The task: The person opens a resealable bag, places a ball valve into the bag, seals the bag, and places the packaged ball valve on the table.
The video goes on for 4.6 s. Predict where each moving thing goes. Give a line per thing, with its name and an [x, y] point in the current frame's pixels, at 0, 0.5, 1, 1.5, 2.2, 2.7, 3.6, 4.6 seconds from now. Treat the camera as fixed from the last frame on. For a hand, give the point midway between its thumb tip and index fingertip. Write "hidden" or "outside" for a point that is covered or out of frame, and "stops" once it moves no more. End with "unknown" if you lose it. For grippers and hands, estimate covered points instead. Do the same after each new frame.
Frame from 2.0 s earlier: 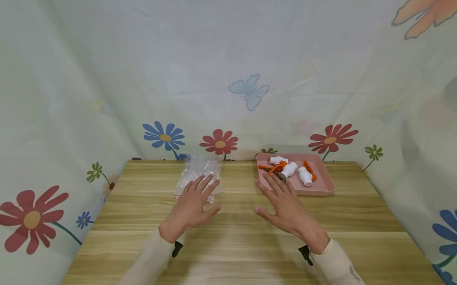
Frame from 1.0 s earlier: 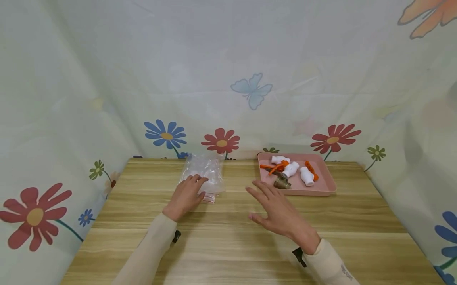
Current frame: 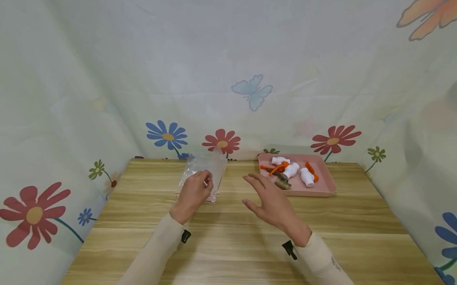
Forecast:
clear resealable plastic bag: [209, 169] [223, 166] [237, 167] [232, 171] [240, 175] [241, 191] [234, 203] [233, 204]
left hand: [215, 180] [224, 180] [238, 184] [241, 185] [228, 183] [234, 186] [233, 191] [233, 191]
right hand: [246, 188] [244, 181] [245, 177] [251, 180] [265, 180] [261, 183] [274, 172] [270, 170]

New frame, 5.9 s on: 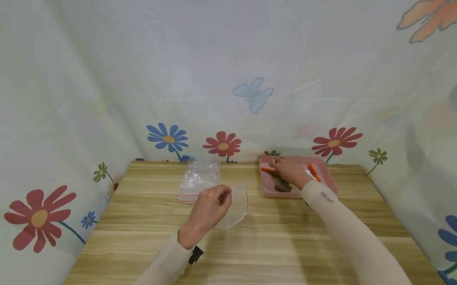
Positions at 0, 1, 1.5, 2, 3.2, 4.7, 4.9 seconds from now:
white ball valve with orange handle: hidden [301, 170] [295, 171] [290, 175] [263, 183] [244, 205] [243, 208]
right hand: [276, 170] [304, 159] [300, 158] [297, 161] [271, 166] [247, 190] [246, 192]

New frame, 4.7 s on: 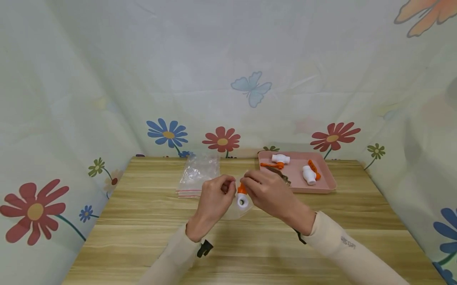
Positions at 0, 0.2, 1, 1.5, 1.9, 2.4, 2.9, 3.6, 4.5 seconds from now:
clear resealable plastic bag: [238, 199] [238, 200] [238, 203] [238, 194] [234, 192] [234, 193] [242, 193] [246, 196] [248, 197]
white ball valve with orange handle: [243, 198] [242, 201] [234, 212] [234, 203] [228, 205] [232, 206] [246, 203] [249, 206] [249, 209]
left hand: [239, 181] [239, 182] [239, 182] [234, 175] [230, 174] [232, 176] [226, 176] [245, 173] [251, 179]
right hand: [246, 184] [246, 186] [247, 185] [256, 184] [252, 193] [251, 187] [257, 177] [258, 177] [255, 180]

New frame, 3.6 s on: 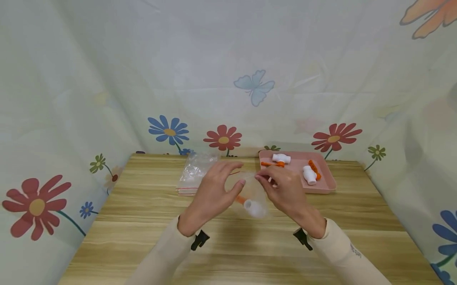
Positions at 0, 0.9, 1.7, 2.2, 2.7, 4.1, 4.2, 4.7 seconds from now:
left hand: [247, 172] [253, 179] [248, 182] [244, 181] [240, 184] [226, 184] [227, 184] [229, 186]
right hand: [259, 177] [257, 180] [259, 180] [261, 179] [265, 177] stops

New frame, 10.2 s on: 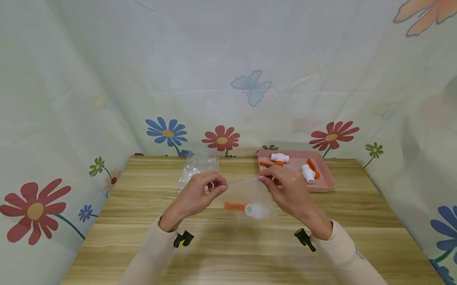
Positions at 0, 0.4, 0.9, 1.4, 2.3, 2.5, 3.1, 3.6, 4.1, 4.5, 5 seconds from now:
clear resealable plastic bag: [246, 199] [247, 199] [247, 198] [247, 196] [246, 200] [244, 201] [242, 202] [248, 198] [245, 196] [243, 188] [241, 183]
white ball valve with orange handle: [251, 210] [252, 210] [252, 209] [252, 205] [250, 211] [249, 211] [246, 212] [253, 209] [248, 206] [244, 196] [241, 192]
left hand: [231, 188] [230, 187] [228, 188] [225, 188] [234, 187] [237, 187] [242, 186] [233, 189] [224, 182] [224, 173] [226, 169]
right hand: [262, 178] [263, 176] [265, 175] [266, 174] [260, 179] [259, 180] [257, 182] [265, 177] [271, 176] [269, 168] [265, 162]

